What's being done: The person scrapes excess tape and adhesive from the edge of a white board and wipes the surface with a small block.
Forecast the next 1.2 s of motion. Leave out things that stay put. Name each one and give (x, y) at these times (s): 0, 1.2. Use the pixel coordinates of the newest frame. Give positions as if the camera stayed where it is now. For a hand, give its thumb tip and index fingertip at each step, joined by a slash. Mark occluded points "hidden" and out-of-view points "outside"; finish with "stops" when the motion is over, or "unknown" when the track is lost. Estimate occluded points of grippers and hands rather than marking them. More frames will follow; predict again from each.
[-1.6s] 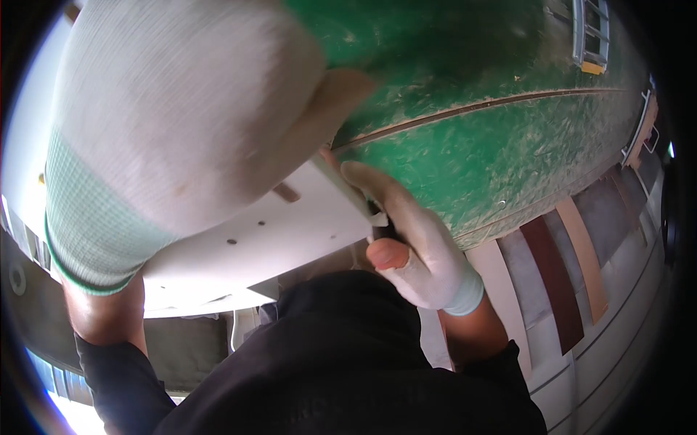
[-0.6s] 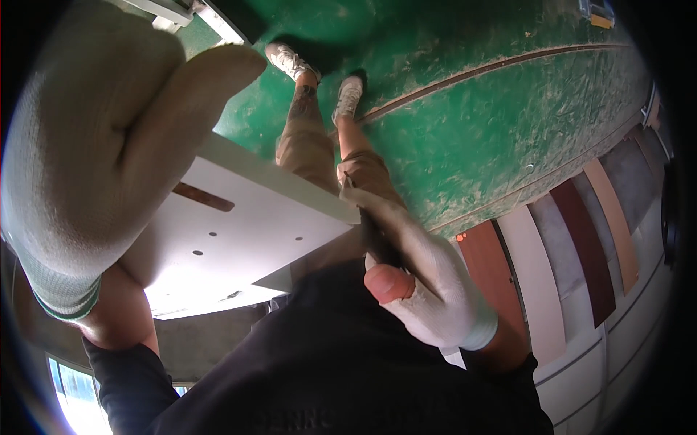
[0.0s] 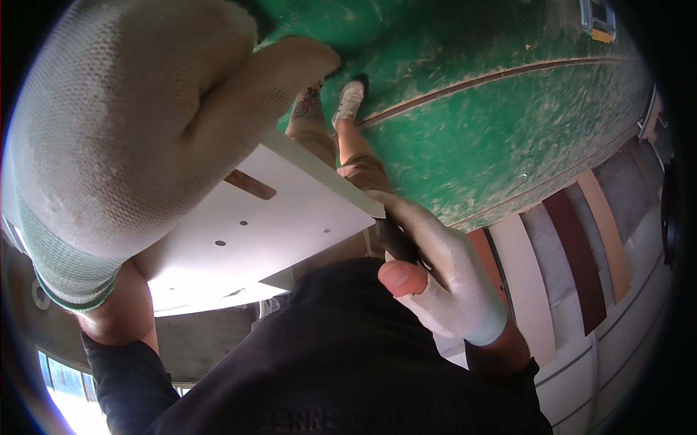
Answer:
left hand: (252, 66)/(250, 57) (266, 71)/(187, 102)
right hand: (376, 267)/(372, 200) (361, 271)/(350, 187)

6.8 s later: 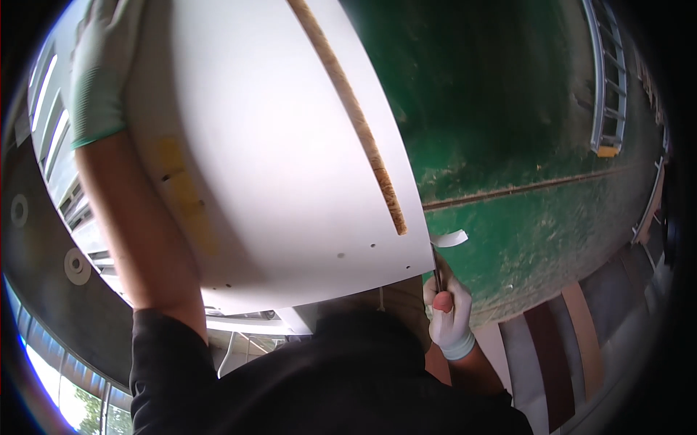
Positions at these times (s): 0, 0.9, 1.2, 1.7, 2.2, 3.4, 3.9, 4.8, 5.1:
dark metal scraper blade: (438, 272) (410, 255) (413, 248) (414, 254) (415, 251) (409, 247) (407, 241) (399, 215) (411, 228)
white edge banding strip: (450, 239) (416, 210) (417, 209) (425, 222) (422, 216) (427, 208) (431, 190) (432, 155) (447, 174)
left hand: (124, 3)/outside (162, 177)/(114, 162) (282, 249)/(202, 184) (284, 260)/(207, 191) (283, 257)/(207, 189) (282, 255)/(208, 189) (282, 255)/(207, 190) (274, 247)/(203, 184) (286, 263)/(210, 195)
right hand: (439, 283)/(429, 251) (412, 276)/(404, 243) (411, 276)/(409, 243) (414, 276)/(408, 247) (418, 272)/(413, 239) (416, 269)/(397, 226) (408, 265)/(401, 217) (400, 245)/(394, 212) (405, 247)/(401, 220)

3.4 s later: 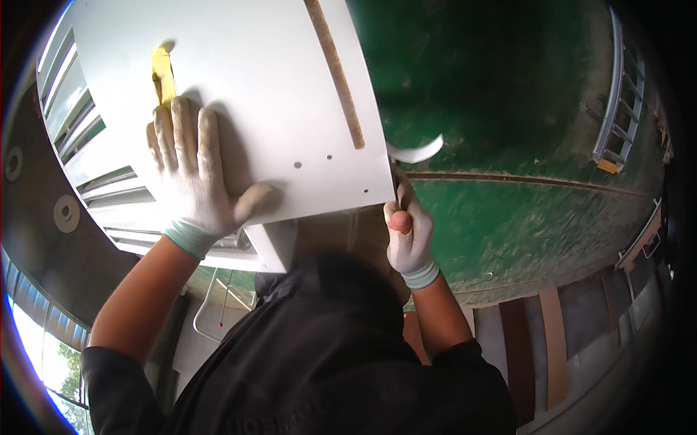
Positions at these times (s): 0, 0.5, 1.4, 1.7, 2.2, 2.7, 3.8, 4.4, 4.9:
dark metal scraper blade: (395, 189) (388, 183) (393, 166) (384, 160) (381, 157) (415, 160) (370, 78) (362, 94) (358, 61)
white edge banding strip: (418, 153) (424, 135) (429, 103) (442, 122) (441, 92) (412, 73) (444, 97) (439, 50) (440, 30)
left hand: (267, 181)/(205, 103) (267, 181)/(204, 104) (260, 172)/(200, 99) (269, 189)/(206, 112) (263, 181)/(204, 104) (241, 156)/(190, 88) (264, 183)/(200, 109) (254, 165)/(204, 94) (254, 161)/(201, 87)
right hand: (400, 209)/(386, 169) (392, 204)/(391, 158) (386, 182)/(385, 154) (391, 186)/(390, 161) (384, 169)/(385, 151) (400, 185)/(402, 159) (388, 169)/(389, 129) (376, 134)/(371, 119) (375, 114)/(377, 91)

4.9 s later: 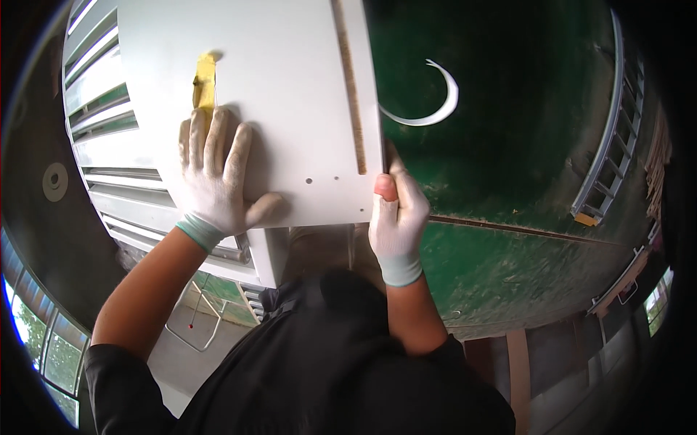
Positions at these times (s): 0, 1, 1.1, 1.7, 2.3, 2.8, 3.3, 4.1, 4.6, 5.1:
dark metal scraper blade: (384, 154) outside outside outside outside outside outside outside outside outside
white edge banding strip: (446, 109) hidden hidden hidden (406, 62) (440, 79) (491, 36) (526, 1) outside (574, 9)
left hand: (274, 194)/(243, 122) (252, 0)/(196, 22) outside/(197, 20) (270, 18)/(205, 25) (271, 31)/(208, 29) (278, 23)/(213, 26) outside/(181, 31) (249, 75)/(210, 97) (250, 29)/(198, 51) (262, 77)/(233, 80)
right hand: (381, 178)/(385, 158) (361, 101)/(368, 74) (352, 108)/(366, 93) (380, 127)/(387, 138) (437, 16)/(445, 31) (379, 50)/(389, 62) (382, 24)/(399, 28) outside unknown

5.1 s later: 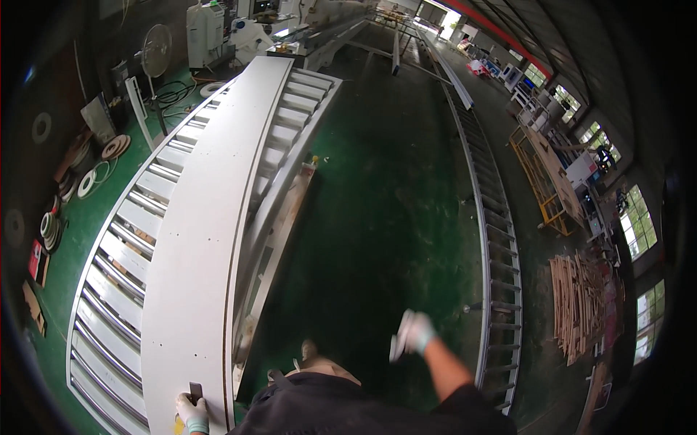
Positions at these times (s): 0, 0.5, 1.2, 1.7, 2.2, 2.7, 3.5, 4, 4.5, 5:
dark metal scraper blade: (196, 393) (219, 376) (304, 386) (271, 411) (237, 433) (237, 413) (234, 404) (236, 400) stops
left hand: (200, 402)/(188, 397) (221, 381)/(216, 382) unknown
right hand: (403, 320)/(406, 320) (312, 284)/(309, 279) (323, 393)/(321, 379) (213, 328)/(202, 326) (255, 425)/(251, 422) (233, 422)/(239, 411) (229, 423)/(236, 416) (228, 420)/(231, 411) stops

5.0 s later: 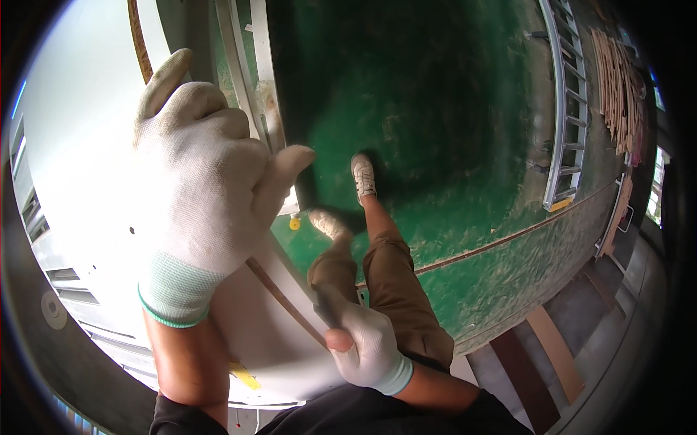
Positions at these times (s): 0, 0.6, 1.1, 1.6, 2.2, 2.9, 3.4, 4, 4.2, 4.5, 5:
dark metal scraper blade: (327, 309) (333, 316) (328, 313) (360, 318) (347, 312) (337, 311) (323, 275) (314, 246) (327, 256) (325, 252) (334, 241)
white edge banding strip: hidden hidden hidden hidden hidden (328, 288) (349, 230) (349, 192) (365, 190) (362, 213) (383, 194)
left hand: (297, 152)/(250, 163) (297, 168)/(257, 181) (289, 162)/(248, 180) (43, 118)/(38, 132) (32, 108)/(37, 118) unknown
right hand: (327, 329)/(325, 287) (354, 351)/(342, 307) (347, 344)/(334, 307) (353, 334)/(349, 307) (349, 339)/(349, 314) (340, 336)/(340, 313) (322, 303)/(325, 280) (312, 278)/(318, 276) (320, 288)/(329, 283) (325, 300)/(336, 289) (324, 280)/(336, 280)

